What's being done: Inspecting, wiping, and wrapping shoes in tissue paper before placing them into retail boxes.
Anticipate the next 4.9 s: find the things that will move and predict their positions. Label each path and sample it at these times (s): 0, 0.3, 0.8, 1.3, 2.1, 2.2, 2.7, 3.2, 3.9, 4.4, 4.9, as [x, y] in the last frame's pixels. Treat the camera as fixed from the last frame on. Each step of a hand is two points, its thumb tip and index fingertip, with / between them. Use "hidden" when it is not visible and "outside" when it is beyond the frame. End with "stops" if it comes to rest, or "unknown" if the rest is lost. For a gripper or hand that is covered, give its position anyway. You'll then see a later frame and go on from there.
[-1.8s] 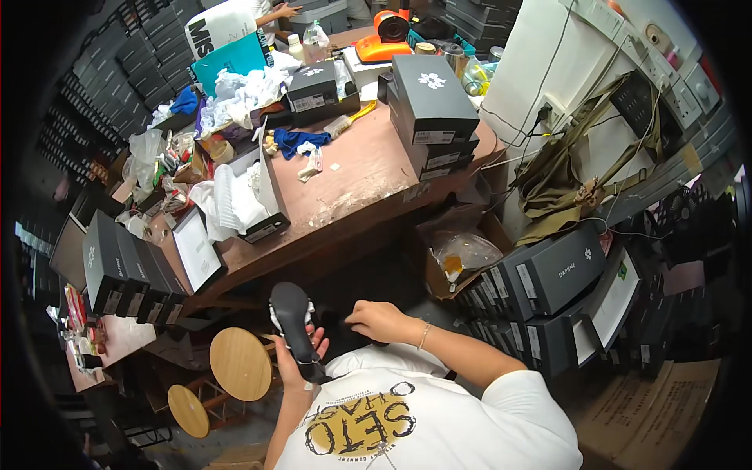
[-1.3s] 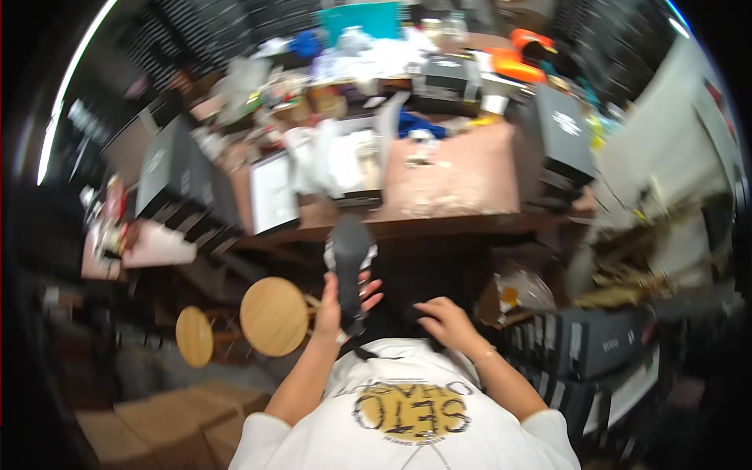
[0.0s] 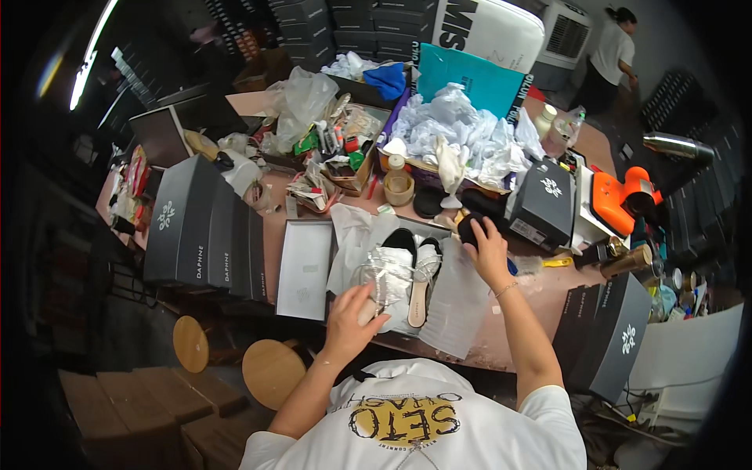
silver strappy sandal: [389, 276] [407, 268] [409, 292] [418, 288] [415, 281] [403, 272] [364, 271] [382, 262] [486, 321] stops
white tissue shoe bag: [349, 241] [349, 241] [349, 241] [349, 241] [349, 241] [349, 241] [349, 241] [349, 241] [349, 250] [343, 215] [334, 250]
ribbed white foam sheet: [455, 300] [455, 300] [455, 300] [455, 300] [455, 300] [455, 300] [449, 285] stops
left hand: [381, 316]/[365, 285] [405, 313]/[389, 287] [398, 323]/[393, 286] [409, 342]/[407, 300] [399, 311]/[394, 279] [396, 304]/[387, 272] [353, 273]/[378, 291] [372, 280]/[379, 269] [357, 238]/[356, 226] [317, 220]/[314, 227] [334, 263]/[339, 249]
right hand: [462, 247]/[472, 220] [404, 284]/[430, 237] [434, 281]/[424, 255] [440, 266]/[402, 258] [435, 264]/[419, 246] [410, 272]/[433, 238] [430, 307]/[437, 278] [385, 317]/[414, 270] [423, 316]/[438, 281] [411, 297]/[409, 277] [426, 307]/[438, 275]

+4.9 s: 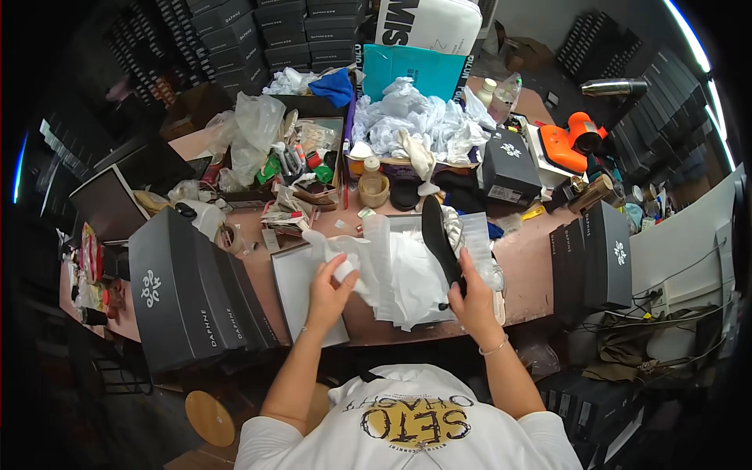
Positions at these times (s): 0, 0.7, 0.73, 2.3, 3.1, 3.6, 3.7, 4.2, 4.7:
silver strappy sandal: [444, 247] [498, 330] [501, 332] hidden hidden hidden hidden hidden hidden
white tissue shoe bag: [347, 261] [387, 278] [384, 278] [362, 278] [497, 245] [397, 269] [403, 268] [431, 265] [423, 249]
white tissue shoe bag: [415, 280] [415, 280] [415, 280] [415, 280] [413, 213] [379, 220] [394, 225] [406, 289] [387, 265]
left hand: [350, 273]/[347, 259] [381, 290]/[376, 283] [394, 293]/[390, 280] [348, 307]/[341, 290] [382, 221]/[384, 210] [356, 238]/[358, 236] [370, 245]/[359, 234] [378, 283]/[364, 256] [363, 245]/[360, 241]
right hand: [453, 285]/[456, 252] [511, 336]/[484, 322] [516, 337]/[490, 324] [360, 315]/[355, 293] [473, 275]/[469, 261] [415, 290]/[412, 272] [409, 287]/[406, 274] [419, 317]/[413, 309] [494, 306]/[510, 280]

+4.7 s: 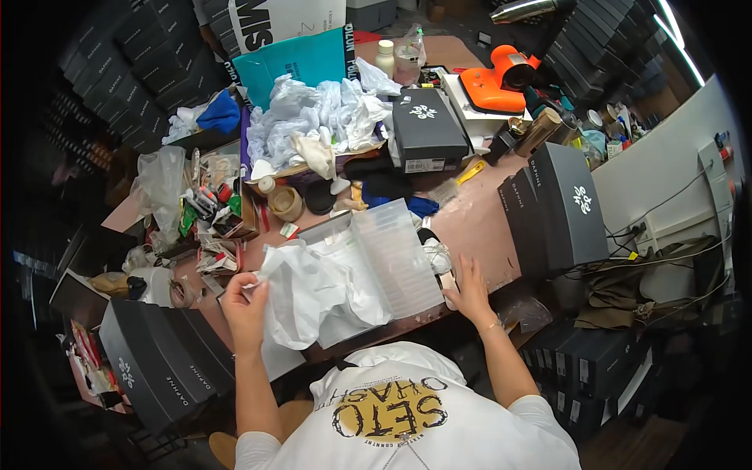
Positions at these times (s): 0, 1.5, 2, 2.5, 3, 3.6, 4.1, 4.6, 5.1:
silver strappy sandal: [439, 266] [393, 294] hidden hidden hidden hidden hidden hidden hidden
white tissue shoe bag: [300, 294] [360, 254] [469, 256] [456, 261] [456, 261] [456, 261] [456, 261] [456, 261] [456, 253]
ribbed white foam sheet: [396, 258] [396, 258] [396, 258] [308, 281] [325, 272] [368, 261] [354, 268] [376, 262] [389, 254]
left hand: [268, 283]/[264, 280] [357, 280]/[359, 261] [403, 346]/[406, 337] [311, 330]/[333, 332] [320, 318]/[318, 302] [367, 315]/[341, 279] [292, 321]/[289, 307] [357, 283]/[347, 265] [373, 246]/[375, 239]
right hand: [444, 290]/[455, 258] [415, 284]/[388, 293] [447, 268]/[452, 251] [331, 323]/[325, 304] [351, 299]/[353, 266] [339, 302]/[332, 286] [325, 346]/[307, 320] [481, 298]/[501, 269] [475, 236]/[469, 222]

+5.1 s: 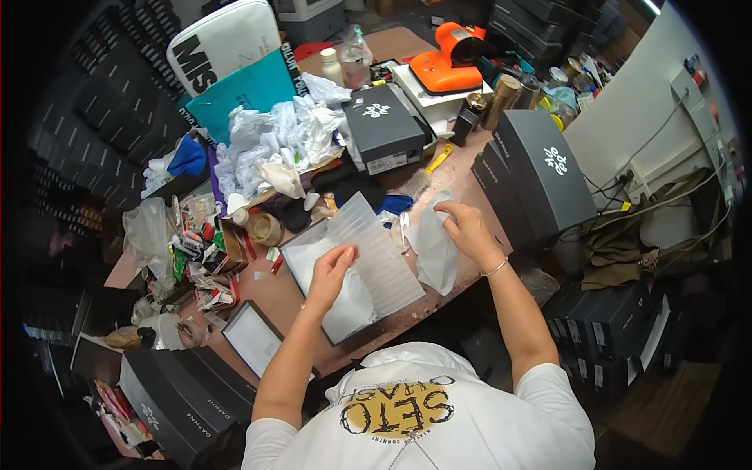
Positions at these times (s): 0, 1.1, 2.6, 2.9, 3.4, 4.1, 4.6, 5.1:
white tissue shoe bag: [436, 244] [342, 263] hidden hidden hidden hidden hidden hidden
dark gray shoebox base: [331, 280] [331, 280] [332, 293] [338, 301] [564, 179] [558, 167] stops
gray DAPHNE shoebox lid: [257, 341] [257, 341] [326, 280] [335, 291] [579, 164] [580, 150] stops
gray flower-logo shoebox lid: [149, 414] [149, 414] [149, 414] [149, 414] [149, 414] [149, 414] [149, 414] [239, 391]
dark gray shoebox base: [170, 403] [170, 403] [170, 403] [170, 403] [170, 403] [170, 403] [170, 403] [258, 397]
left hand: [352, 253]/[355, 246] [354, 282]/[335, 272] [315, 313]/[315, 308] [323, 325]/[328, 326] [548, 227]/[523, 195] outside outside [274, 446]/[257, 435]
right hand: [450, 224]/[441, 211] [366, 314]/[362, 294] [345, 276]/[356, 272] [355, 294]/[364, 281] [599, 180]/[584, 171] [415, 346]/[405, 330] [196, 422]/[177, 389] [279, 370]/[270, 352]

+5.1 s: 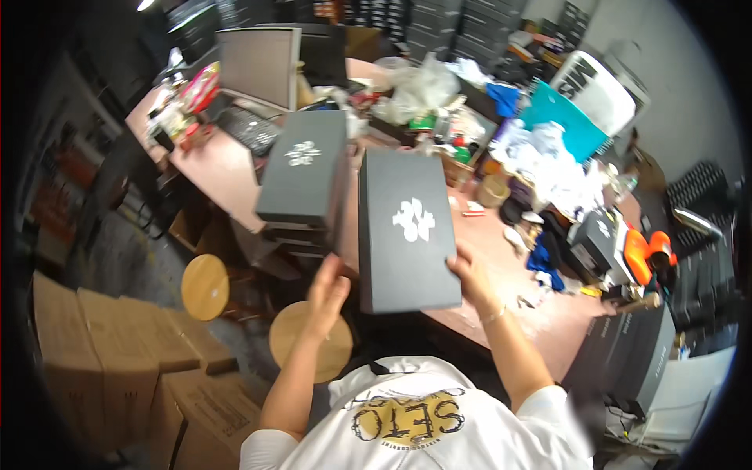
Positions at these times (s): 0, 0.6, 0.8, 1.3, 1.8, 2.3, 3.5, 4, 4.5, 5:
gray flower-logo shoebox lid: [409, 226] [516, 270] [455, 262] [467, 245] stops
dark gray shoebox base: [402, 247] [520, 280] [520, 280] [520, 280] [520, 280] [520, 280] [550, 258] [542, 257] [572, 246] [572, 246]
ribbed white foam sheet: hidden [519, 283] [502, 281] [537, 304] [494, 292] [485, 279] [505, 260] [505, 260] [516, 250] [550, 241]
shoe wrapped in white tissue: hidden hidden hidden [499, 282] [542, 305] [569, 308] stops
white tissue shoe bag: hidden hidden hidden hidden hidden [488, 281] [506, 265] [506, 265] [488, 263] [494, 261]
left hand: [354, 282]/[341, 259] [456, 267]/[445, 253] [422, 269]/[416, 239] [479, 338]/[491, 321] [472, 330]/[477, 315] [426, 304]/[425, 299] [485, 244]/[492, 263] [470, 265]/[475, 274] [470, 271]/[459, 245] [442, 236]/[450, 240]
right hand: [445, 257]/[441, 242] [490, 319]/[491, 309] [470, 326]/[482, 304] [497, 350]/[492, 353] [534, 295]/[556, 269] [471, 319]/[480, 295] [541, 287]/[509, 281] [521, 302]/[502, 296] [472, 290]/[483, 274] [464, 294]/[465, 270]

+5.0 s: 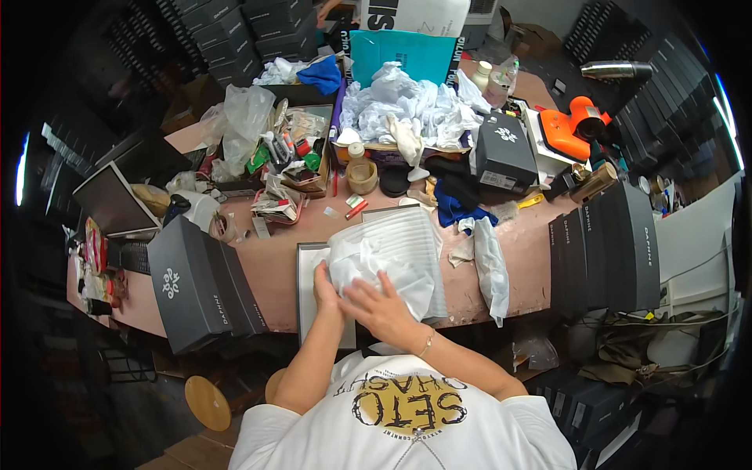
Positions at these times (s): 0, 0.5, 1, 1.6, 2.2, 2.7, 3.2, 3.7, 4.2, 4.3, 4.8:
white tissue shoe bag: [376, 270] [374, 259] [401, 238] [402, 264] [359, 296] [389, 278] [398, 246] [422, 241] stops
black strappy heeled sandal: hidden hidden hidden hidden [406, 252] [457, 278] [471, 253] [433, 237] [394, 259] [392, 258] [399, 267]
left hand: [326, 262]/[340, 256] [321, 228]/[338, 223] [322, 211]/[357, 190] [374, 272]/[386, 269] [343, 277]/[365, 275] [351, 246]/[374, 251] [314, 238]/[328, 241] [407, 265]/[405, 246] [388, 261]/[409, 266] [387, 266]/[407, 271] [395, 277]/[416, 274]
right hand: [371, 315]/[351, 300] [425, 270]/[420, 260] [439, 281]/[424, 268] [407, 296]/[398, 281] [396, 311]/[395, 289] [465, 271]/[460, 268] [497, 273]/[488, 274] [457, 273]/[451, 264] [409, 297]/[404, 267] [404, 307]/[402, 275] [371, 329]/[381, 310]

